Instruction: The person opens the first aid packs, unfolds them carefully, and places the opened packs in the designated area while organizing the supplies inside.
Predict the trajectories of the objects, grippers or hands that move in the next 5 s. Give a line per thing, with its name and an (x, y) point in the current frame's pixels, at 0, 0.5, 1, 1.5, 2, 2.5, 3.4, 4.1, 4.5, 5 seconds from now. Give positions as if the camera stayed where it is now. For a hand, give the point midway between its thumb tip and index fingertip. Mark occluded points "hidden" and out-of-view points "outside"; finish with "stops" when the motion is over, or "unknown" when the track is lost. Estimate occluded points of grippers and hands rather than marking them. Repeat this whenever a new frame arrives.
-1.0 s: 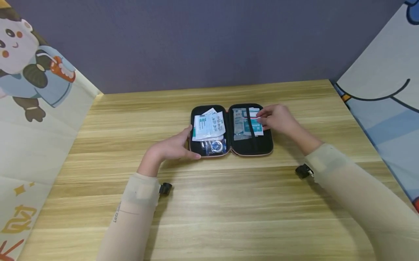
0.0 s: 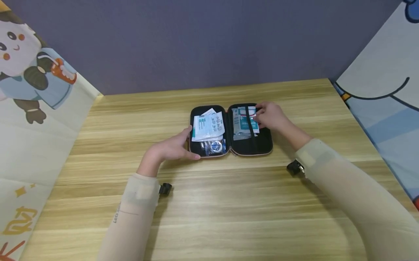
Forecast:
teal and white wipe packets: (249, 120) (246, 122) (245, 122) (243, 122) (243, 122) (244, 122) (242, 124) hidden hidden (240, 125)
large white dressing packets: (208, 126) (208, 126) (208, 126) (208, 126) (208, 126) (208, 126) (208, 126) (208, 127) (208, 126) (214, 110)
right hand: (256, 113) (254, 114) (253, 114) (252, 115) (252, 117) (253, 117) (234, 104) (222, 128) (222, 128) (231, 111)

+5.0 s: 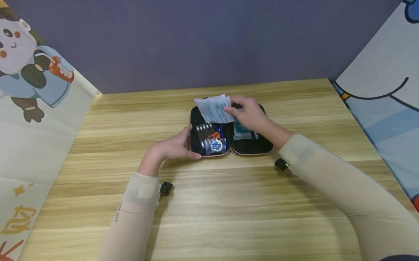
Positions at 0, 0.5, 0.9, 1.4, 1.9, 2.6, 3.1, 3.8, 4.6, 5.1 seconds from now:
large white dressing packets: (215, 109) (241, 104) (267, 118) (270, 120) (267, 118) (265, 119) (261, 119) (254, 122) (247, 124) (247, 125)
right hand: (232, 110) (254, 97) (279, 106) (282, 108) (275, 105) (273, 108) (272, 108) (264, 113) (257, 115) (256, 117)

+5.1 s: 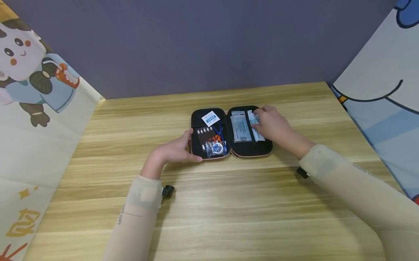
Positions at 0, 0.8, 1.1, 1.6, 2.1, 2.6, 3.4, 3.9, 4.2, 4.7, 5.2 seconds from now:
tape roll in clear bag: (215, 149) (215, 149) (215, 149) (215, 149) (215, 149) (215, 149) (214, 148) (216, 144) (231, 137) (261, 131) (264, 141)
right hand: (256, 120) (255, 125) (255, 129) (255, 128) (254, 125) (254, 126) (219, 149) (221, 145) (238, 138) (266, 132) (271, 142)

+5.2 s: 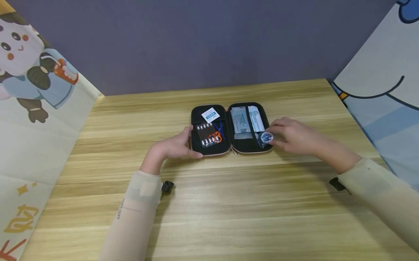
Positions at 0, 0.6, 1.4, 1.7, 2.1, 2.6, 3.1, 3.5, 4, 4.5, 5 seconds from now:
tape roll in clear bag: (264, 138) (253, 141) (248, 143) (246, 143) stops
right hand: (272, 139) (261, 142) (261, 140) (259, 139) (261, 141) (261, 143) (261, 141) (262, 140) (243, 139) (211, 137) (205, 137)

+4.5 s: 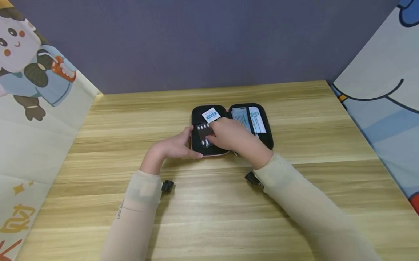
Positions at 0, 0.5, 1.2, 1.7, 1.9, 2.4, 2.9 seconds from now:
pack of brown iodine swabs: (206, 135) (202, 136) (213, 131) (214, 139) (211, 140) (207, 126) (210, 103)
small orange-handled scissors: hidden hidden (214, 135) (216, 136) (214, 133) (209, 124) (204, 113)
right hand: (211, 138) (205, 137) (217, 124) (220, 137) (218, 139) (209, 126) (213, 103)

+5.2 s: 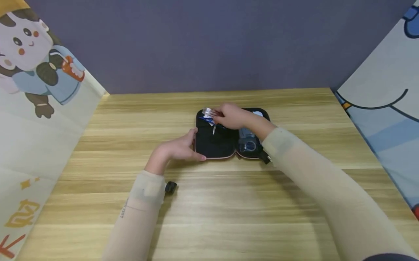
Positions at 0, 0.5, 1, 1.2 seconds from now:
pack of brown iodine swabs: (211, 115) (209, 135) (210, 138) (210, 141)
right hand: (214, 119) (213, 134) (214, 137) (215, 139)

